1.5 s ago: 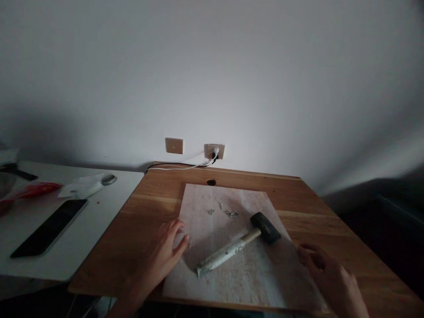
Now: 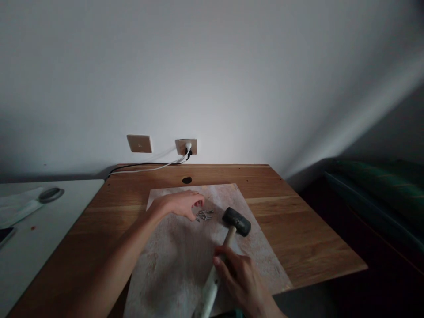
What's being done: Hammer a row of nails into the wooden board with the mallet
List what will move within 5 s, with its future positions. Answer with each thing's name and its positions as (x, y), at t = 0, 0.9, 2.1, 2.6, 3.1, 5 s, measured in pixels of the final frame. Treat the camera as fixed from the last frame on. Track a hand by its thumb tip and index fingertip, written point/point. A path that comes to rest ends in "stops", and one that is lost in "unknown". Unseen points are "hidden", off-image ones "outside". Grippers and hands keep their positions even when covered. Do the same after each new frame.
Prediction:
black rubber mallet with pale handle: (235, 224) (242, 201) (241, 202) (241, 202) (241, 202) (243, 193)
small steel nail: hidden hidden hidden hidden (198, 217) (227, 192)
left hand: (191, 218)/(201, 210) (197, 219)/(201, 217) (196, 218)/(198, 219) (196, 217)/(198, 219) (197, 217)/(199, 218) (224, 193)/(229, 193)
right hand: (214, 256)/(211, 262) (237, 224)/(233, 221) (236, 225)/(233, 222) (236, 224)/(233, 221) (237, 225)/(234, 219) (244, 204)/(242, 207)

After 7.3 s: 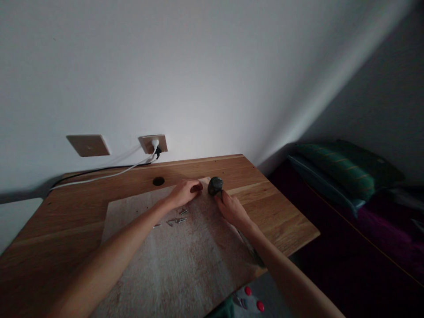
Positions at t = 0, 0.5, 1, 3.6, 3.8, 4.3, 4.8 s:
small steel nail: hidden hidden hidden (186, 212) (191, 200) (193, 194) (191, 194)
left hand: (196, 192)/(200, 192) (197, 192)/(201, 189) (198, 192)/(199, 192) (182, 215)/(184, 215) (189, 202)/(190, 202) (193, 194)/(193, 194) (191, 195)/(192, 195)

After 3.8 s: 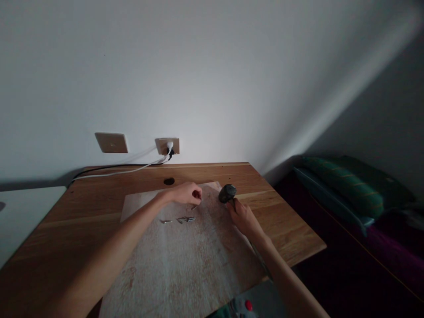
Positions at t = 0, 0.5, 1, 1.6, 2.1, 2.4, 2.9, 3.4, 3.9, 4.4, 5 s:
black rubber mallet with pale handle: (227, 193) (227, 194) (227, 194) (227, 193) (227, 194) (227, 194) (227, 194) (227, 194) (227, 194) (224, 189) (208, 188)
right hand: (229, 204)/(228, 207) (229, 204)/(228, 207) (229, 204)/(228, 207) (229, 204)/(228, 207) (229, 205)/(227, 208) (229, 204)/(227, 208) (229, 204)/(228, 208) (229, 205)/(228, 208) (229, 205)/(228, 208) (225, 199)/(224, 205) (212, 197)/(211, 200)

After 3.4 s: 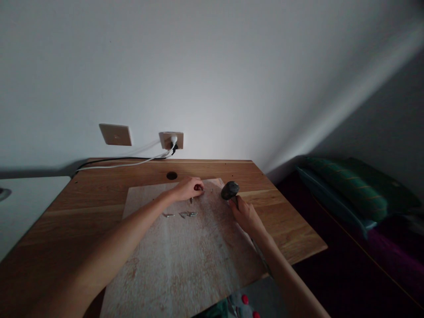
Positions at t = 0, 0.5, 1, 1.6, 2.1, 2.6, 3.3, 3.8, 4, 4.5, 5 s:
black rubber mallet with pale handle: (230, 191) (230, 191) (227, 186) (211, 184) (212, 184) (218, 195) stops
small steel nail: (191, 201) (191, 201) (191, 201) hidden hidden hidden (192, 195) (194, 188) stops
left hand: (201, 192)/(203, 192) (201, 192)/(203, 192) (200, 192)/(203, 192) (201, 193)/(202, 193) (200, 192)/(202, 193) (200, 192)/(197, 191) (192, 196)/(193, 195) (193, 192)/(193, 190) (192, 191)/(192, 190) (190, 192)/(190, 191) (187, 187)/(192, 190)
right hand: (231, 202)/(230, 205) (232, 202)/(230, 205) (228, 196)/(226, 202) (215, 194)/(214, 197) (215, 194)/(214, 196) (221, 205)/(220, 210) stops

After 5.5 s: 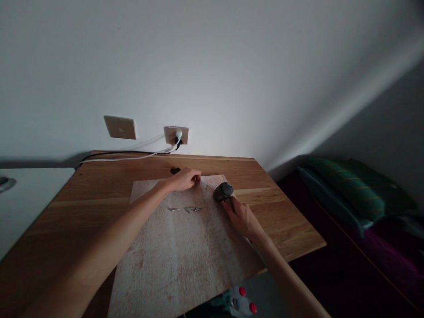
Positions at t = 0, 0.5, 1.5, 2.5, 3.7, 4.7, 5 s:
black rubber mallet with pale handle: (223, 192) (223, 192) (224, 192) (223, 191) (223, 192) (208, 181) (212, 190)
left hand: (192, 181)/(197, 184) (192, 182)/(197, 184) (194, 184)/(196, 185) (197, 185)/(199, 185) (196, 187)/(200, 189) (196, 189)/(203, 177) (197, 189)/(201, 182)
right hand: (226, 202)/(224, 205) (226, 202)/(224, 204) (226, 202)/(224, 204) (226, 202)/(224, 205) (226, 202)/(224, 204) (211, 191)/(209, 193) (215, 201)/(214, 204)

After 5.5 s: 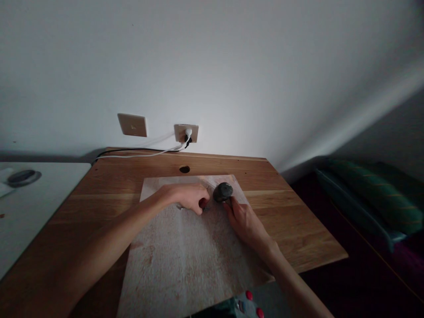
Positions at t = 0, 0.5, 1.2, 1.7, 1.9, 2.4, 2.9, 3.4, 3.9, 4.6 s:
black rubber mallet with pale handle: (223, 193) (223, 192) (222, 192) (222, 192) (223, 192) (213, 180) (208, 180) (224, 194) stops
small steel nail: (202, 210) (198, 181) (198, 186) (199, 186) (200, 185) (200, 186) (198, 186) hidden hidden hidden
small steel nail: hidden (181, 207) (181, 207) (181, 207) (181, 207) (181, 207) (181, 207) (181, 207) (187, 207) (191, 186)
left hand: (199, 210)/(200, 211) (195, 183)/(199, 184) (196, 187)/(197, 188) (197, 187)/(200, 187) (198, 188)/(203, 183) (197, 188)/(204, 183) (196, 188)/(204, 173) (193, 203)/(192, 199) (182, 210)/(187, 207) (184, 188)/(193, 189)
right hand: (227, 205)/(225, 206) (227, 204)/(226, 206) (227, 204)/(225, 205) (226, 204)/(225, 206) (227, 203)/(225, 206) (217, 191)/(216, 195) (211, 191)/(211, 194) (226, 205)/(225, 210) stops

